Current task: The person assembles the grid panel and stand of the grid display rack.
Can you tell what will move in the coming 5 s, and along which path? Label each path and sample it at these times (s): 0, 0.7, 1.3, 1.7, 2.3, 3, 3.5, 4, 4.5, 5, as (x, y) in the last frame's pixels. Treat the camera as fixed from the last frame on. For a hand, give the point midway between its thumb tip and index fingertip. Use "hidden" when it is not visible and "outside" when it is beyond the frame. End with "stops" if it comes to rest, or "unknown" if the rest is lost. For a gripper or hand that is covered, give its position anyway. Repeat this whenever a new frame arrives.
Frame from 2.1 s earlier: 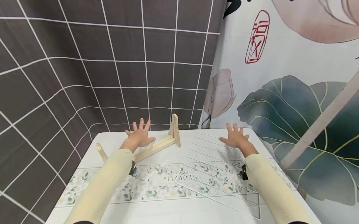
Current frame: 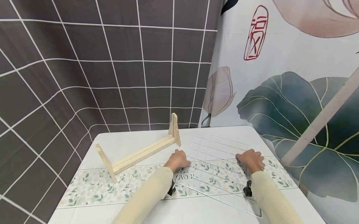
white wire grid panel: (219, 165) (219, 165) (219, 165) (219, 164) (220, 164) (221, 161) (218, 161) (220, 158) (221, 148) (222, 141)
left hand: (188, 162) (191, 165) (192, 166) (191, 164) (192, 161) (193, 157) (190, 158) (190, 154) (190, 148) (189, 143)
right hand: (249, 156) (252, 155) (255, 160) (255, 161) (255, 160) (256, 160) (256, 155) (261, 145) (264, 132) (266, 123)

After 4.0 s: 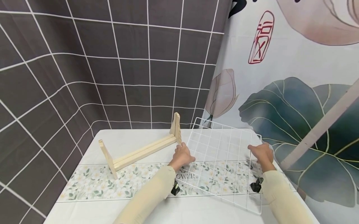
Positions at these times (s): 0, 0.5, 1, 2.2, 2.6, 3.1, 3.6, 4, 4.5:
white wire grid panel: (221, 159) (223, 149) (224, 142) (219, 120) (216, 116) (212, 113) (212, 113) (211, 114) (215, 115)
left hand: (192, 154) (192, 148) (191, 143) (182, 124) (179, 121) stops
right hand: (261, 148) (265, 135) (268, 126) (266, 97) (264, 94) (253, 99) (216, 116) (207, 119) (207, 118)

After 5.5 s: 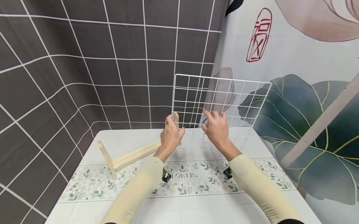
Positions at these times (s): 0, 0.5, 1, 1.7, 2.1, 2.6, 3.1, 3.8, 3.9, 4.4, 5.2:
white wire grid panel: (215, 118) (221, 117) (221, 117) (222, 117) (223, 118) (223, 118) (222, 119) (219, 119) stops
wooden rack stand: (146, 151) (146, 151) (146, 151) (146, 151) (146, 151) (148, 150) (158, 147) (170, 146) (172, 146) (179, 146) (188, 146)
left hand: (180, 122) (168, 122) (139, 124) (105, 136) (102, 149) (104, 147) (117, 140) (134, 132) (136, 132) (145, 130) (156, 129)

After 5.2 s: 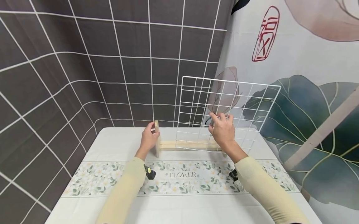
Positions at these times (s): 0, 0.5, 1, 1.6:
white wire grid panel: (222, 119) (222, 116) (221, 97) (210, 84)
right hand: (213, 119) (212, 117) (209, 99) (197, 86)

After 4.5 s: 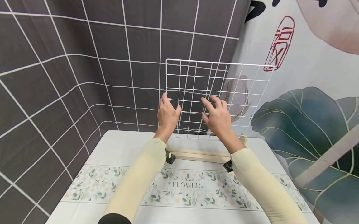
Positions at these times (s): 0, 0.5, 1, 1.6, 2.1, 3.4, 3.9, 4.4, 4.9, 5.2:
white wire grid panel: (213, 104) (213, 104) (213, 104) (214, 103) (214, 106) (211, 117) (211, 118) (210, 120) (209, 124) (208, 125)
left hand: (174, 99) (175, 98) (175, 98) (175, 97) (176, 100) (176, 111) (176, 112) (176, 115) (176, 118) (176, 119)
right hand: (206, 105) (244, 97) (259, 95) (258, 93) (257, 97) (253, 108) (253, 109) (251, 112) (249, 115) (248, 117)

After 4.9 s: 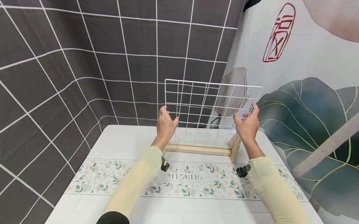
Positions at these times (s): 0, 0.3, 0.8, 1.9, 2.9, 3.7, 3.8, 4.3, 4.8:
right hand: (248, 108) (247, 110) (246, 112) (244, 113) stops

